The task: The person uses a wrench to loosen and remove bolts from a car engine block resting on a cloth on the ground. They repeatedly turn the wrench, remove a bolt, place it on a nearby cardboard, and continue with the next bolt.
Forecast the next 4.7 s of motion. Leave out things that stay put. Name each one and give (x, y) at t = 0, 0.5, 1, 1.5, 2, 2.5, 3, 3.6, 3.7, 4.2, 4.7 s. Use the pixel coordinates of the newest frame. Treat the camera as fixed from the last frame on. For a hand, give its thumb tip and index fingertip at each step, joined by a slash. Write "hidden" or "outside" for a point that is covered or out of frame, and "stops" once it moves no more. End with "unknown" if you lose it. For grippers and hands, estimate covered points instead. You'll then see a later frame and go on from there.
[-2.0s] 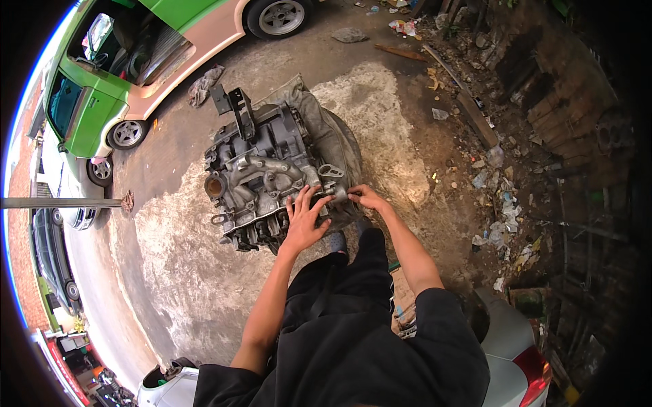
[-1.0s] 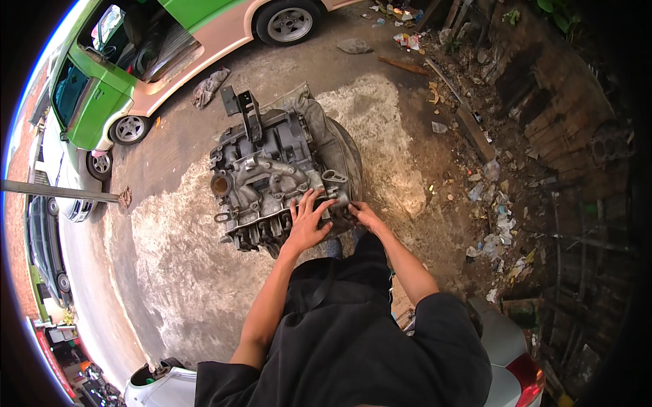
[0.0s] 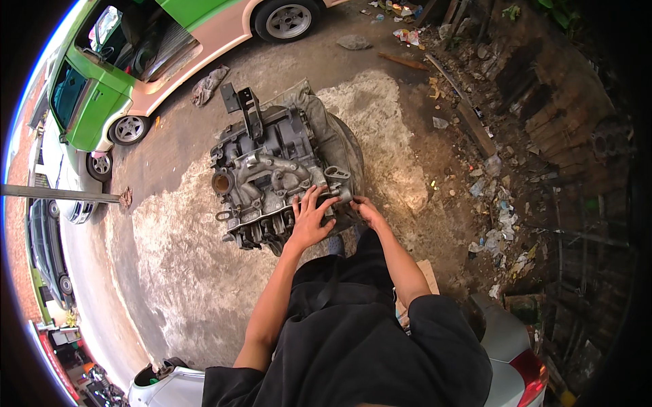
small metal wrench: (356, 203) (357, 203) (358, 201) (359, 205) (357, 218) (361, 210) (360, 205) (356, 206) (358, 205) (356, 200) (357, 196)
right hand: (346, 199)/(349, 197) (349, 203)/(353, 198) (349, 202)/(351, 196) (352, 200)/(353, 203) (352, 209)/(354, 204) (357, 210)/(359, 204) (355, 206)/(353, 200) (353, 205)/(352, 201) (354, 204)/(352, 201) (349, 198)/(348, 194) (346, 197)/(347, 191)

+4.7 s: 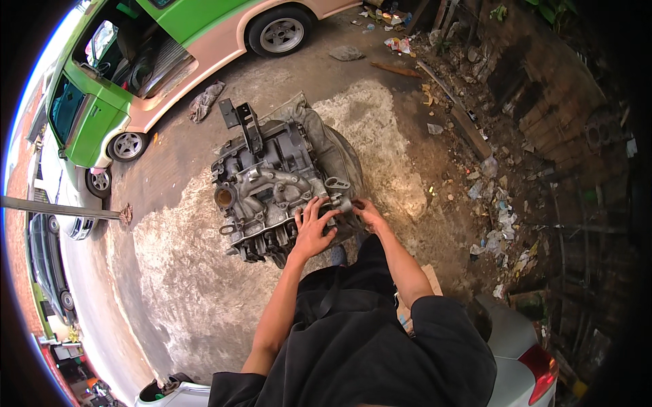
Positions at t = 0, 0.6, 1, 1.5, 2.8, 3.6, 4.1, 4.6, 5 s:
small metal wrench: (358, 206) (357, 204) (356, 209) (355, 227) (355, 216) (353, 211) (354, 210) (355, 213) (360, 228)
right hand: (347, 207)/(347, 201) (348, 209)/(347, 203) (346, 212)/(346, 206) (349, 215)/(346, 218) (348, 220)/(346, 212) (348, 214)/(347, 208) (348, 215)/(349, 209) (347, 215)/(348, 212) (349, 213)/(347, 216)

